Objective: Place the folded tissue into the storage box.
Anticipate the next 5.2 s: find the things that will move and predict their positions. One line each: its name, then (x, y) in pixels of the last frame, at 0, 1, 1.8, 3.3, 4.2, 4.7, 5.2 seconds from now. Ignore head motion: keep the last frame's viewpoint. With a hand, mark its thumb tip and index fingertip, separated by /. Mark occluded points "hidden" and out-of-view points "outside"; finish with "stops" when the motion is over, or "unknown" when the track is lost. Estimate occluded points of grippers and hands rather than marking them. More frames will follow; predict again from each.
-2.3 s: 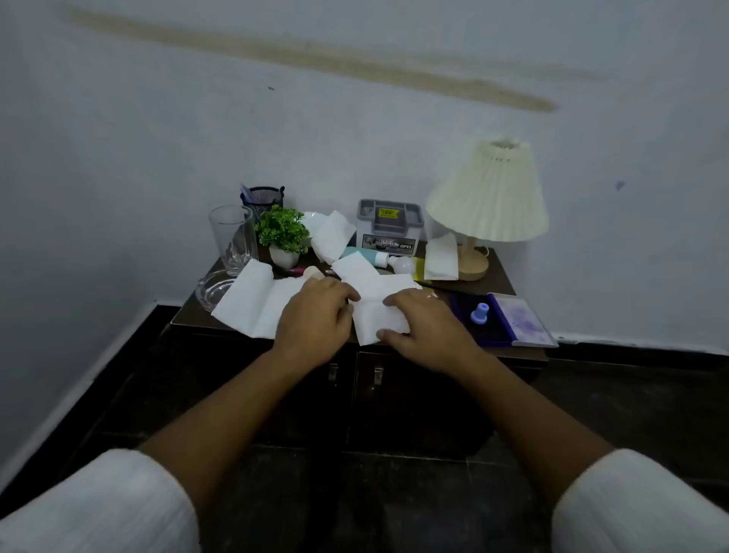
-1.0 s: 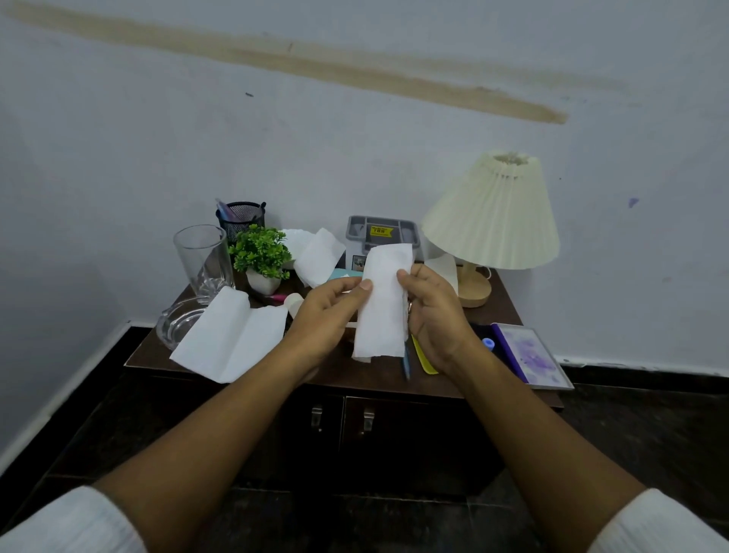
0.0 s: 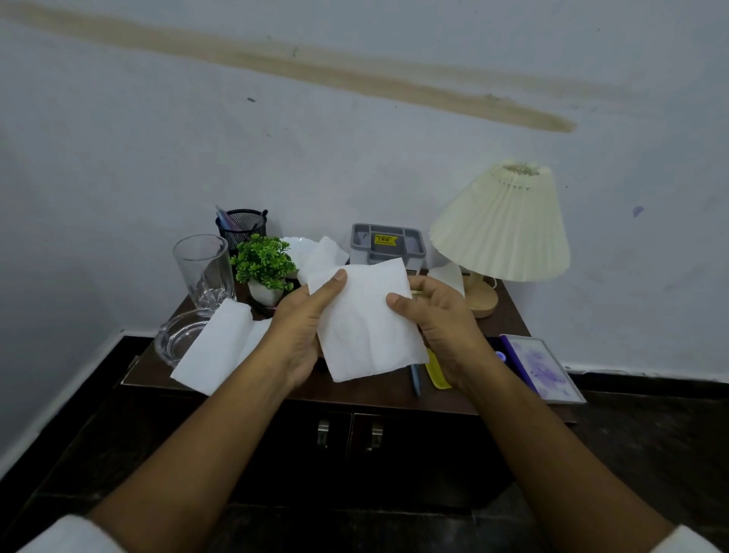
white paper tissue: (367, 319) (382, 302) (383, 280) (372, 299) (362, 304) (355, 296) (346, 266)
left hand: (349, 280)/(354, 278) (381, 283)/(372, 273) (341, 239)/(353, 250) (354, 287)/(354, 275) (347, 277)/(357, 276) (340, 272)/(353, 274) (320, 263)/(349, 256)
right hand: (394, 292)/(394, 284) (406, 291)/(416, 270) (399, 280)/(391, 271) (398, 291)/(394, 282) (399, 292)/(388, 279) (393, 304)/(387, 285) (421, 269)/(418, 270)

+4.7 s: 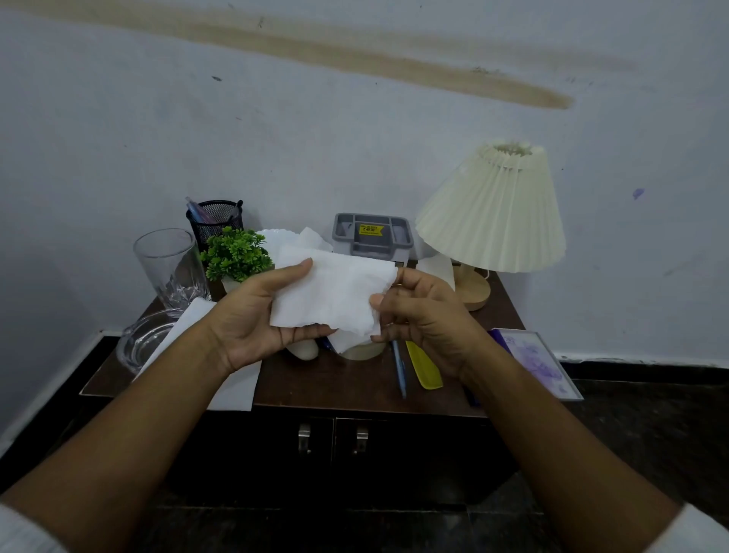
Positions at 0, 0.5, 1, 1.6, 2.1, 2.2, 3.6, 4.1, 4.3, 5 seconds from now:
white paper tissue: (333, 293) (321, 261) (328, 271) (331, 274) (346, 298) (346, 299) (361, 272) (352, 279) (351, 300) (363, 290)
left hand: (313, 268)/(330, 269) (291, 257)/(325, 249) (301, 266)/(333, 256) (302, 265)/(332, 255) (319, 284)/(344, 279) (319, 283)/(342, 279) (313, 263)/(331, 248) (302, 254)/(318, 262) (325, 287)/(330, 273) (341, 290)/(333, 231)
right hand: (374, 301)/(368, 280) (404, 262)/(400, 263) (377, 286)/(379, 277) (387, 283)/(389, 282) (386, 279)/(379, 267) (388, 280)/(383, 268) (404, 271)/(398, 247) (426, 268)/(407, 262) (396, 272)/(399, 253) (372, 292)/(386, 277)

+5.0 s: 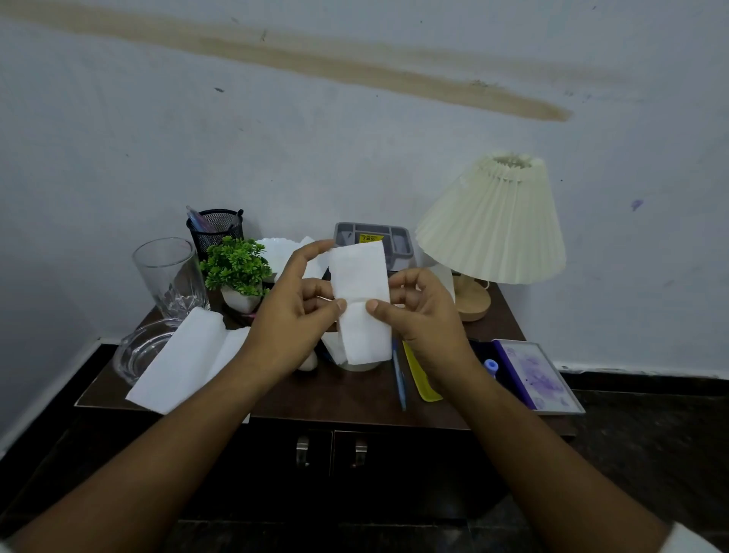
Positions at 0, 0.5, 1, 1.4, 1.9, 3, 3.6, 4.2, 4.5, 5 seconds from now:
white paper tissue: (362, 301) (351, 278) (337, 224) (330, 241) (323, 217) (359, 192) (353, 212) (354, 216) stops
gray plastic storage box with yellow label: (385, 247) (385, 247) (369, 252) (358, 261) stops
left hand: (340, 301)/(333, 242) (332, 286)/(339, 261) (326, 218)/(333, 217) (312, 230)/(321, 228) (327, 227)/(329, 207) (337, 218)/(350, 204) (333, 236)/(344, 228) (337, 229)/(355, 226) (339, 233)/(354, 229) (341, 240)/(353, 234)
right hand: (372, 304)/(386, 289) (379, 293)/(370, 278) (375, 274)/(395, 243) (377, 284)/(381, 263) (371, 275)/(375, 249) (375, 237)/(370, 205) (375, 250)/(366, 231) (369, 252)/(364, 235) (371, 251)/(365, 238) (362, 258)/(363, 251)

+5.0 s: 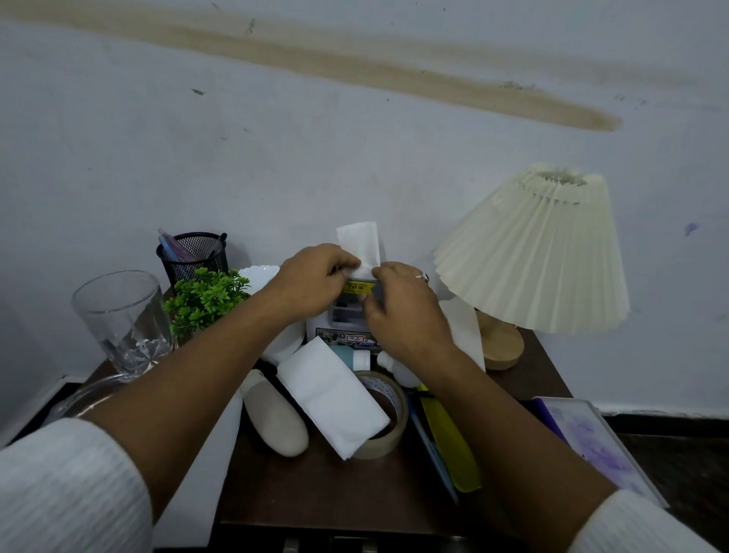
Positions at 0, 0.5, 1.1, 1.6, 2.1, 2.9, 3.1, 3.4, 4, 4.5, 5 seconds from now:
white paper tissue: (464, 328) (464, 328) (453, 335) (432, 355) (387, 333) (380, 319) (384, 324) (378, 338) (377, 351) (379, 360) (421, 262)
left hand: (343, 270)/(357, 262) (360, 302)/(373, 275) (415, 353)/(434, 338) (416, 364)/(428, 326) (371, 323)/(380, 313) (359, 338)/(376, 317) (360, 345)/(375, 303) (355, 364)/(365, 286) (359, 362)/(371, 291) (353, 384)/(367, 298) (342, 304)/(349, 250)
right hand: (368, 293)/(370, 283) (383, 337)/(393, 314) (470, 365)/(473, 350) (464, 342)/(445, 344) (422, 326)/(426, 280) (402, 339)/(399, 313) (401, 344)/(396, 297) (398, 368)/(384, 303) (392, 375)/(387, 296) (402, 378)/(381, 333) (403, 318)/(409, 259)

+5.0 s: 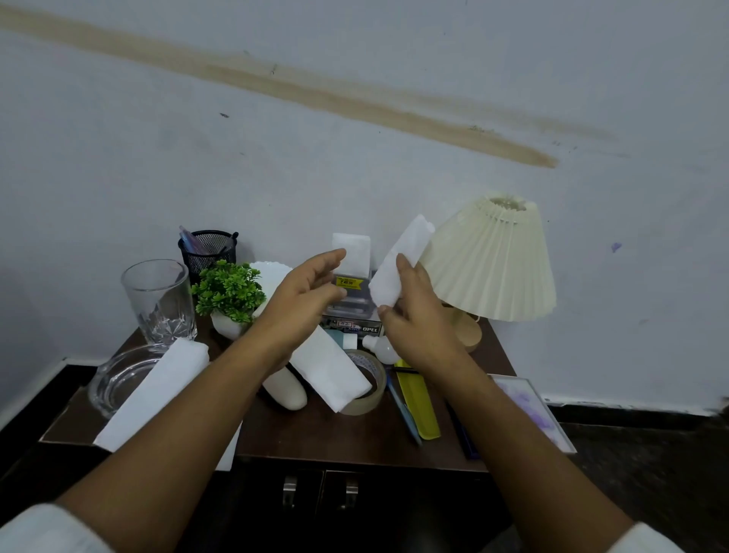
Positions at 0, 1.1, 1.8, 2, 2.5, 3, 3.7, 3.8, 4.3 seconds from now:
white paper tissue: (401, 262) (396, 269) (388, 273) (387, 271) (393, 271) stops
white paper tissue: (329, 368) (329, 368) (329, 368) (329, 368) (329, 368) (329, 368) (350, 349) (355, 325) (343, 333)
left hand: (340, 292)/(346, 251) (325, 248)/(342, 252) (323, 248)/(341, 255) (321, 248)/(339, 255) (319, 249)/(334, 260) (306, 250)/(325, 263) (309, 319)/(320, 272) (303, 315)/(310, 262) (313, 296)/(331, 289)
right hand: (386, 305)/(392, 260) (372, 308)/(393, 273) (363, 308)/(375, 290) (363, 307)/(373, 291) (371, 311)/(381, 293) (361, 336)/(367, 311) (375, 315)/(369, 317) (386, 308)/(379, 308) (388, 288)/(358, 305)

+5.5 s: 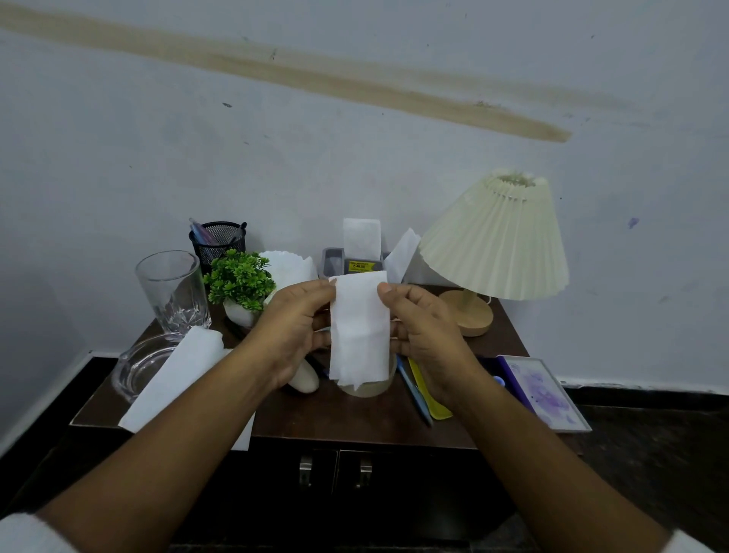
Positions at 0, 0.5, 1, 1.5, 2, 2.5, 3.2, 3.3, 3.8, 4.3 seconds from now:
white paper tissue: (361, 328) (364, 333) (360, 325) (352, 328) (344, 323) (382, 336) (360, 321) (359, 314) (359, 323) (372, 228)
left hand: (339, 286)/(356, 286) (347, 270)/(367, 283) (349, 293)/(343, 262) (339, 272)/(348, 287) (329, 283)/(330, 281) (351, 286)/(357, 287) (340, 300)/(343, 304) (327, 285)/(327, 293) (334, 290)/(348, 278) (296, 221)/(319, 234)
right hand: (383, 290)/(376, 293) (375, 298)/(370, 283) (370, 308)/(369, 308) (360, 323)/(354, 324) (321, 354)/(347, 286) (378, 306)/(381, 304) (388, 304)/(391, 300) (393, 308)/(396, 306) (370, 344)/(356, 335) (355, 261)/(358, 231)

